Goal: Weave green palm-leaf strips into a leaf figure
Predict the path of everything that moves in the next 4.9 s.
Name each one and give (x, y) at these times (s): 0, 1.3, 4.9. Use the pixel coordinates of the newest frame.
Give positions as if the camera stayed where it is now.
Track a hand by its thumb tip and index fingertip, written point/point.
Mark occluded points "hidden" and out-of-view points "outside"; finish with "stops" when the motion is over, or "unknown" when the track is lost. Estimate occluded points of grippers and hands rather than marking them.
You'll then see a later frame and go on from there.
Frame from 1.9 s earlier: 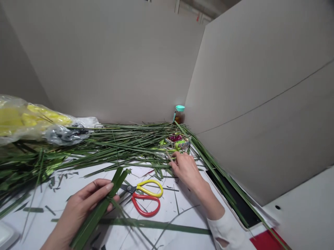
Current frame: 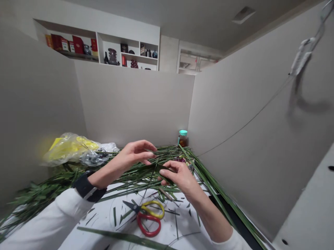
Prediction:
woven palm-leaf figure: (161, 172) (132, 206) (119, 193)
left hand: (154, 151)/(156, 149) (138, 194)/(135, 194) (124, 190)/(121, 187)
right hand: (157, 167)/(157, 169) (146, 188)/(147, 205) (191, 231)/(190, 242)

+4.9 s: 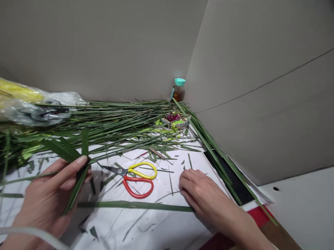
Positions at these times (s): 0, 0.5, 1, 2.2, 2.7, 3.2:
woven palm-leaf figure: (78, 167) (78, 165) (83, 165) (65, 166) (69, 169) (78, 168)
left hand: (90, 161)/(81, 159) (88, 162)/(71, 163) (91, 166)/(83, 162) (85, 158)/(66, 165) (84, 162)/(68, 164) (94, 167)/(78, 162)
right hand: (185, 187)/(183, 197) (191, 148)/(190, 155) (167, 164)/(159, 161) (174, 150)/(167, 152) (196, 136)/(189, 140) (147, 161)/(146, 160)

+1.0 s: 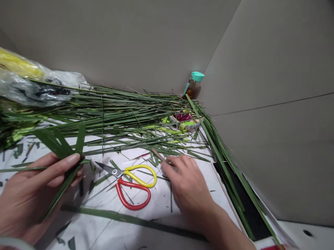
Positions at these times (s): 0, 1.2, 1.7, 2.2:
woven palm-leaf figure: (72, 161) (36, 169) (44, 171) (56, 171)
left hand: (81, 163)/(71, 157) (65, 161)/(41, 165) (64, 165)/(46, 163) (77, 173)/(60, 161)
right hand: (170, 172)/(162, 166) (182, 157)/(172, 159) (212, 147)/(203, 149) (147, 164)/(146, 162)

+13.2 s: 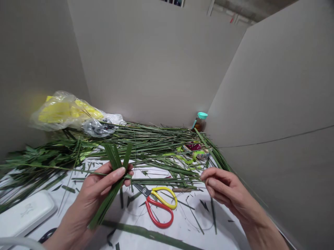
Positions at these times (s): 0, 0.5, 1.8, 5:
woven palm-leaf figure: (118, 178) (122, 179) (133, 188) (134, 195)
thin leaf fibre thread: (205, 194) (209, 176) (173, 180) (174, 208)
left hand: (127, 172)/(115, 167) (132, 173)/(122, 167) (144, 174)/(138, 170) (144, 187)/(141, 173)
right hand: (207, 177)/(201, 179) (215, 158)/(211, 157) (169, 178)/(170, 174) (177, 204)/(163, 183)

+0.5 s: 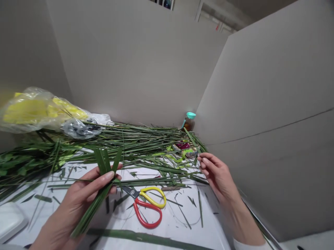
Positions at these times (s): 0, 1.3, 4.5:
woven palm-leaf figure: (106, 182) (118, 191) (119, 198)
thin leaf fibre thread: (196, 174) (162, 180) (162, 207)
left hand: (117, 176)/(106, 169) (130, 176)/(124, 172) (129, 189)/(127, 175)
right hand: (201, 155)/(198, 155) (159, 179)/(160, 174) (164, 203)/(151, 183)

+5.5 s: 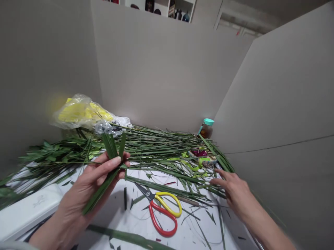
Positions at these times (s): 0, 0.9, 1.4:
woven palm-leaf figure: (113, 167) (121, 189) (136, 202)
thin leaf fibre thread: hidden (159, 234) (171, 215)
left hand: (125, 162)/(117, 157) (138, 173)/(134, 167) (150, 190)/(148, 186)
right hand: (221, 188)/(209, 184) (166, 240)/(156, 226) (173, 194)/(179, 159)

